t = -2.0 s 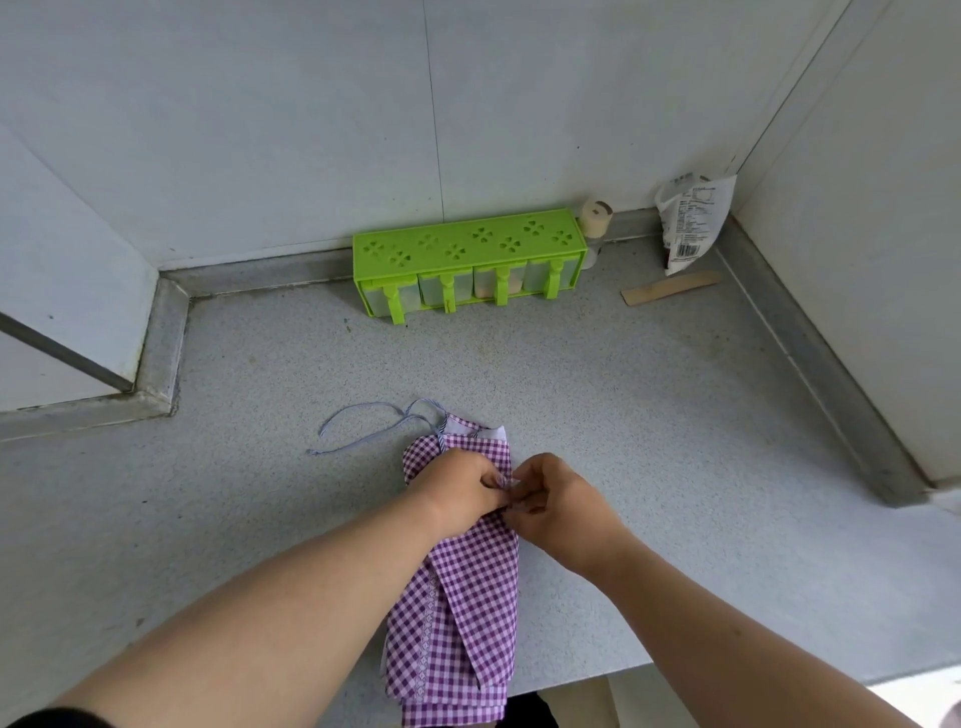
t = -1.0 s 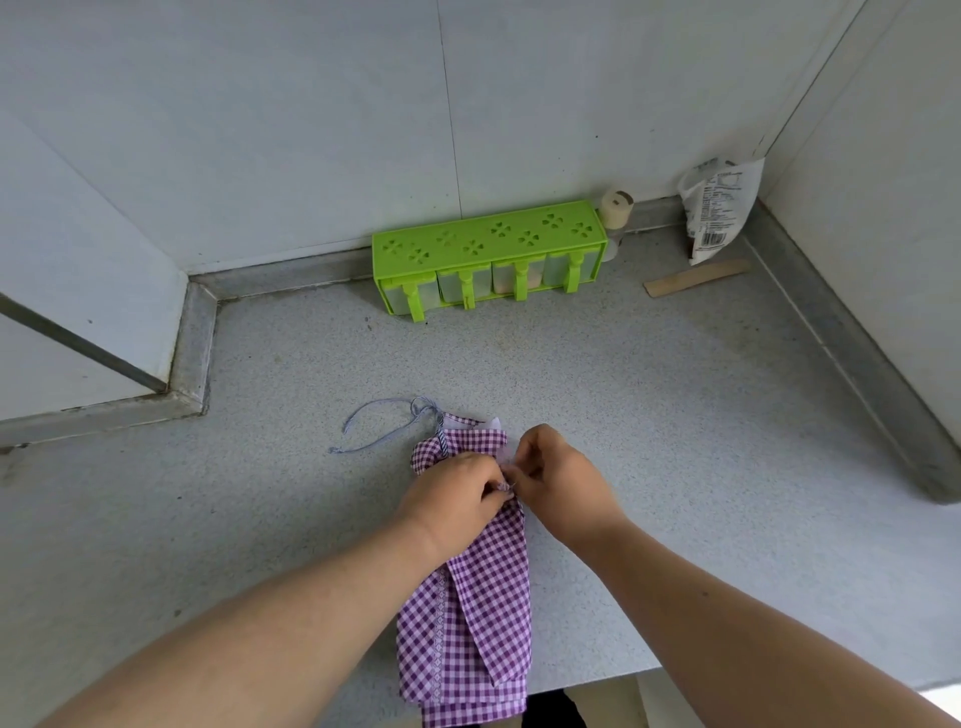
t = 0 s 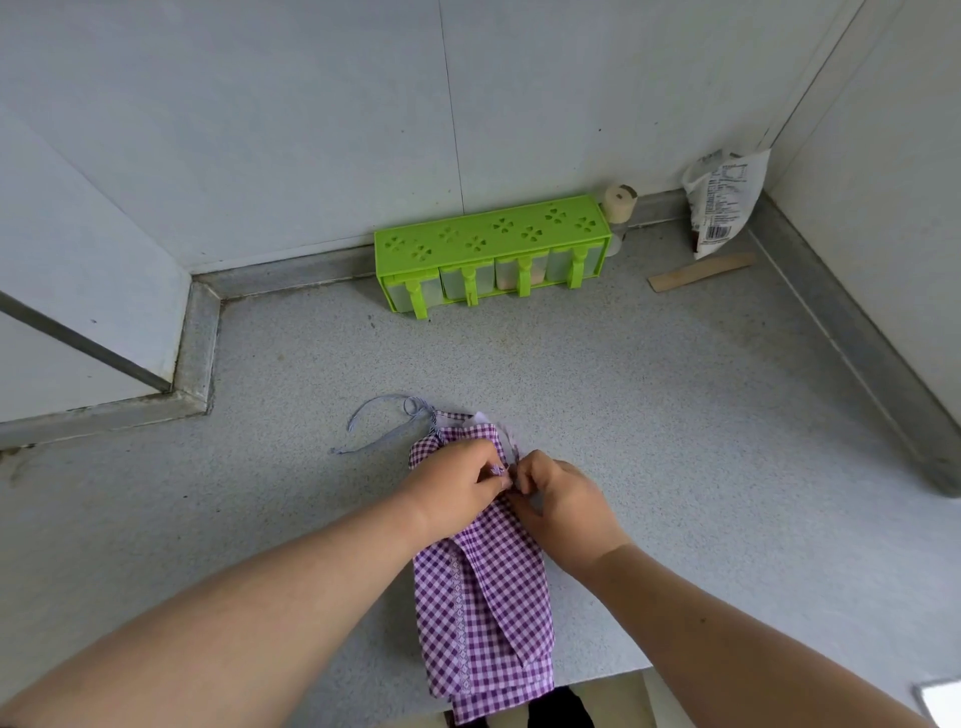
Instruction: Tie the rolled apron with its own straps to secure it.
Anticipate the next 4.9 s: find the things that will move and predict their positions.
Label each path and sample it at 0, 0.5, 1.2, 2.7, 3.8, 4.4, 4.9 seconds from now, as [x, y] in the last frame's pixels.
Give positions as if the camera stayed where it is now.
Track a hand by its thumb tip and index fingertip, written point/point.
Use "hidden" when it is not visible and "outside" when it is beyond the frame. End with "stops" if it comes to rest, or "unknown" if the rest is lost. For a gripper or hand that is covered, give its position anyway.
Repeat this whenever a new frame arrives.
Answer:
purple gingham apron: [480, 570] [468, 576] [468, 584] [464, 588] [470, 587] [478, 591] [481, 593]
left hand: [509, 473]/[499, 476] [500, 481]/[493, 485] [498, 480]/[485, 490] [503, 480]/[498, 463] [498, 468]/[491, 477] [514, 496]/[515, 495] [510, 497]/[513, 488]
right hand: [515, 494]/[531, 494] [503, 490]/[499, 478] [493, 507]/[504, 489] [512, 514]/[530, 520] [524, 523]/[517, 537] [541, 497]/[524, 510] [514, 495]/[532, 500]

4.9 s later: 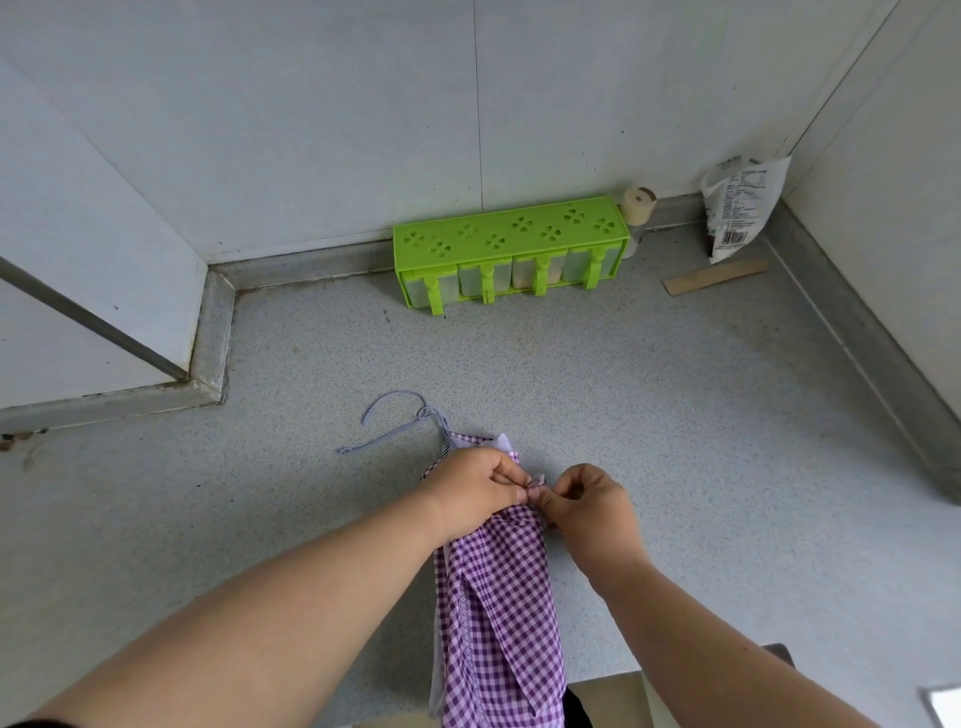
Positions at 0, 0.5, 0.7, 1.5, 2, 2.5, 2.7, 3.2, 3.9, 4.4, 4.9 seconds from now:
purple gingham apron: [497, 588] [499, 590] [498, 590] [510, 592] [516, 594] [517, 595] [517, 591] [506, 580] [511, 621] [501, 663] [477, 664]
left hand: [526, 494]/[530, 485] [525, 493]/[527, 484] [526, 502]/[525, 485] [523, 488]/[534, 501] [532, 494]/[536, 503] [508, 490]/[513, 499] [511, 467]/[501, 486] [444, 442]/[464, 455] [459, 471]/[468, 465] [412, 530]/[427, 500] [388, 499]/[393, 510]
right hand: [530, 492]/[548, 497] [532, 491]/[512, 481] [542, 491]/[525, 486] [543, 498]/[544, 496] [544, 497]/[556, 503] [570, 504]/[572, 523] [560, 485]/[561, 479] [441, 479]/[451, 439] [458, 441]/[440, 466] [428, 442]/[412, 492] [389, 522]/[401, 489]

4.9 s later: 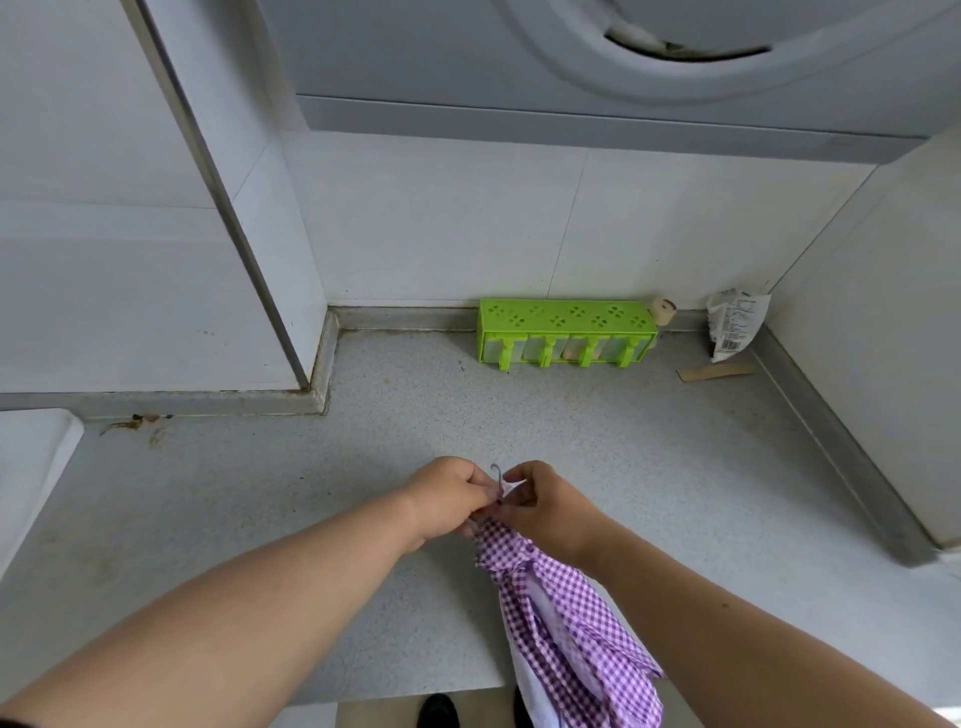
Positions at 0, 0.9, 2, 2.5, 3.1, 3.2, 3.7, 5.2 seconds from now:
purple gingham apron: [562, 618] [542, 619] [579, 573] [630, 540] [600, 530] [589, 530] [591, 543] [585, 547]
left hand: [492, 490]/[497, 498] [454, 508]/[434, 517] [561, 378]/[566, 390] [613, 369]/[619, 379] [593, 350]/[593, 369] [581, 365]/[583, 381] [569, 391]/[562, 399] [547, 391]/[578, 382]
right hand: [500, 502]/[504, 482] [499, 489]/[484, 514] [568, 413]/[575, 408] [606, 404]/[603, 384] [599, 386]/[607, 381] [595, 392]/[607, 386] [580, 411]/[554, 406] [605, 391]/[591, 389]

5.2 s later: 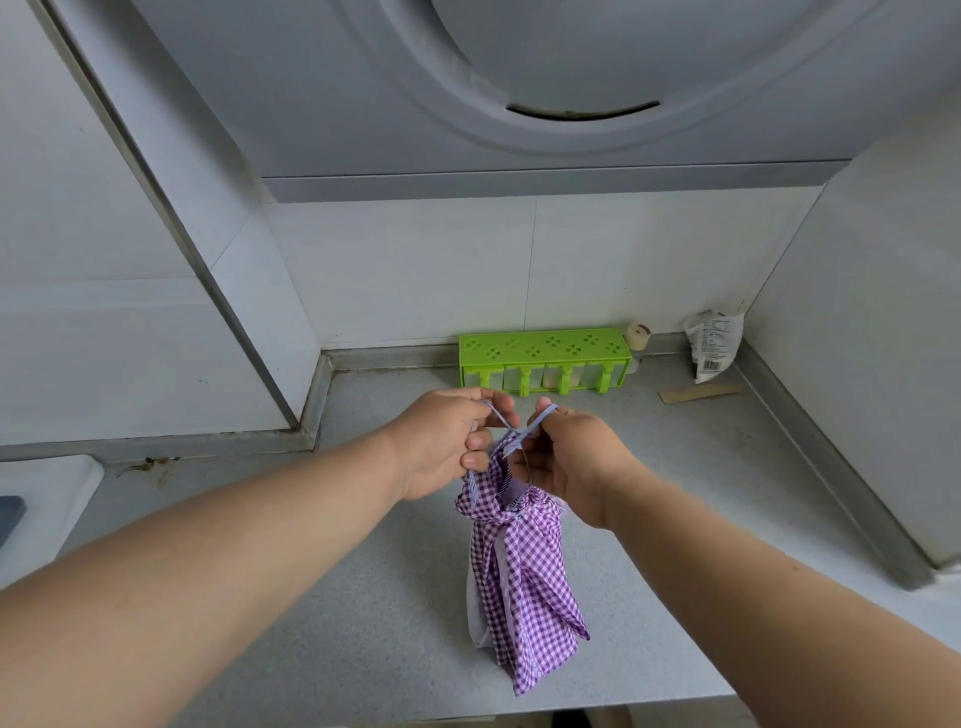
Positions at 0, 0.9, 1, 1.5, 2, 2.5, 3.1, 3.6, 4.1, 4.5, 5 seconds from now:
purple gingham apron: [521, 567] [530, 576] [529, 575] [527, 570] [522, 568] [522, 572] [525, 579] [522, 584] [517, 586] [467, 482] [413, 451]
left hand: [485, 419]/[509, 410] [509, 418]/[526, 425] [511, 403]/[526, 424] [507, 427]/[514, 429] [507, 421]/[499, 423] [516, 437]/[507, 440] [505, 425]/[499, 434] [465, 383]/[461, 399] [482, 378]/[481, 395] [486, 424]/[495, 416] [425, 286]/[420, 309]
right hand: [542, 417]/[529, 416] [527, 418]/[514, 417] [523, 416]/[508, 416] [521, 413]/[515, 426] [520, 410]/[518, 402] [535, 431]/[523, 429] [513, 422]/[525, 432] [520, 454]/[528, 465] [528, 445]/[499, 425] [490, 376]/[488, 360] [440, 285]/[432, 276]

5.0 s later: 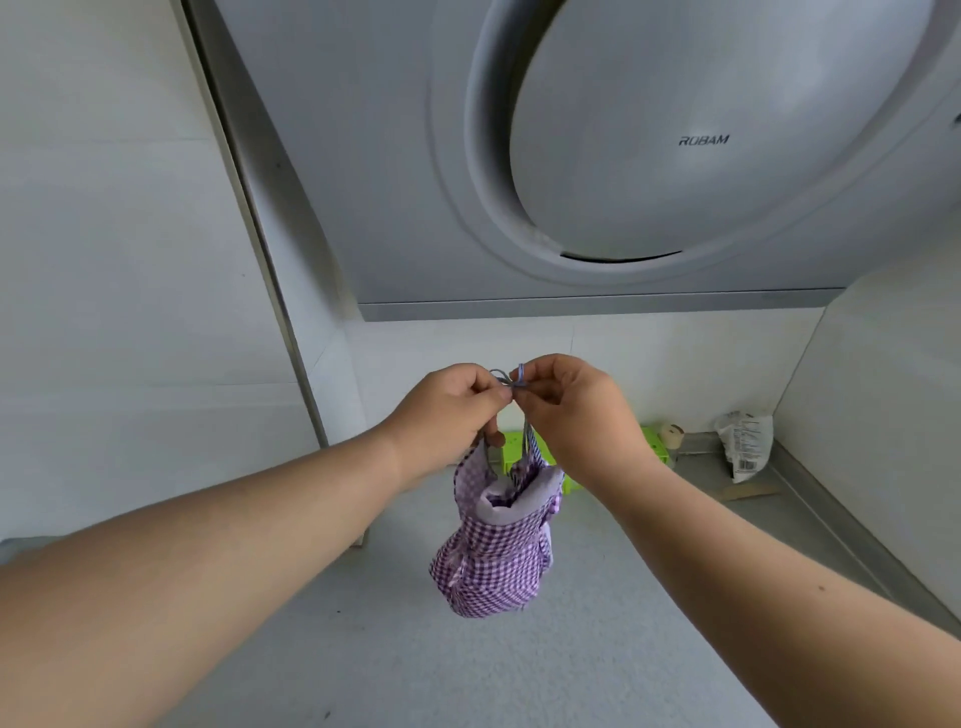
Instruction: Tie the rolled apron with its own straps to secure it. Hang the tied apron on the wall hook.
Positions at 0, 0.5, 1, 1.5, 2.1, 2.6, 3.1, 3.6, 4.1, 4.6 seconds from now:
purple gingham apron: [497, 537] [417, 507] [251, 479] outside outside outside outside outside outside outside
left hand: [505, 392]/[502, 411] [448, 354]/[447, 370] [215, 165]/[225, 188] outside outside outside outside outside outside outside
right hand: [519, 392]/[515, 385] [449, 370]/[482, 343] [234, 176]/[222, 179] outside outside outside outside outside outside outside

